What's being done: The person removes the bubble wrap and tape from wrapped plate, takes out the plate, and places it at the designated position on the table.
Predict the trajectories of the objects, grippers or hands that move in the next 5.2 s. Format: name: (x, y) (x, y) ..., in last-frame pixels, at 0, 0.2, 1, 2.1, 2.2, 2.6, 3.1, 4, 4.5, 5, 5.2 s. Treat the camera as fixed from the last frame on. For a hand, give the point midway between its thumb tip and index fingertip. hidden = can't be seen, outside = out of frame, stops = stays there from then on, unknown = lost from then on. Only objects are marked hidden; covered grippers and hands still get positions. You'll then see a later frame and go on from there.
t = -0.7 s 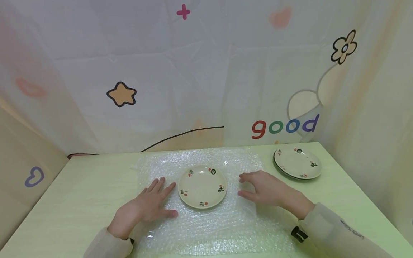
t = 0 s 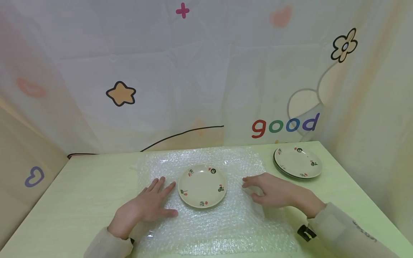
right hand: (247, 186) (248, 188) (250, 197) (251, 199) unknown

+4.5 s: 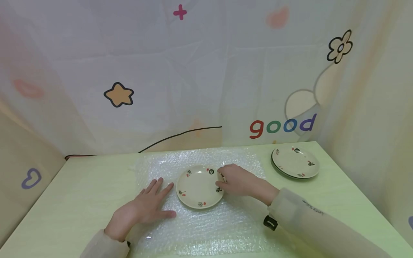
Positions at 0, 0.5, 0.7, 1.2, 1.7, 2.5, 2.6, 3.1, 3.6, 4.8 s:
cream plate with floral pattern: (201, 187) (201, 186) (200, 186) (200, 187) (201, 188) (210, 182) (212, 181) (225, 175) (242, 171) (272, 162)
right hand: (220, 180) (220, 178) (219, 177) (221, 174) (222, 175) (230, 172) (232, 171) (244, 167) (260, 166) (289, 163)

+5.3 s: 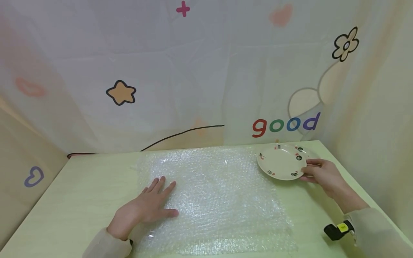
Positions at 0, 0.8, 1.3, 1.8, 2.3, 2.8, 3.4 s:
cream plate with floral pattern: (282, 161) (293, 157) (298, 157) (303, 159) (301, 159) stops
right hand: (299, 163) (310, 161) (315, 160) (320, 161) (320, 162) stops

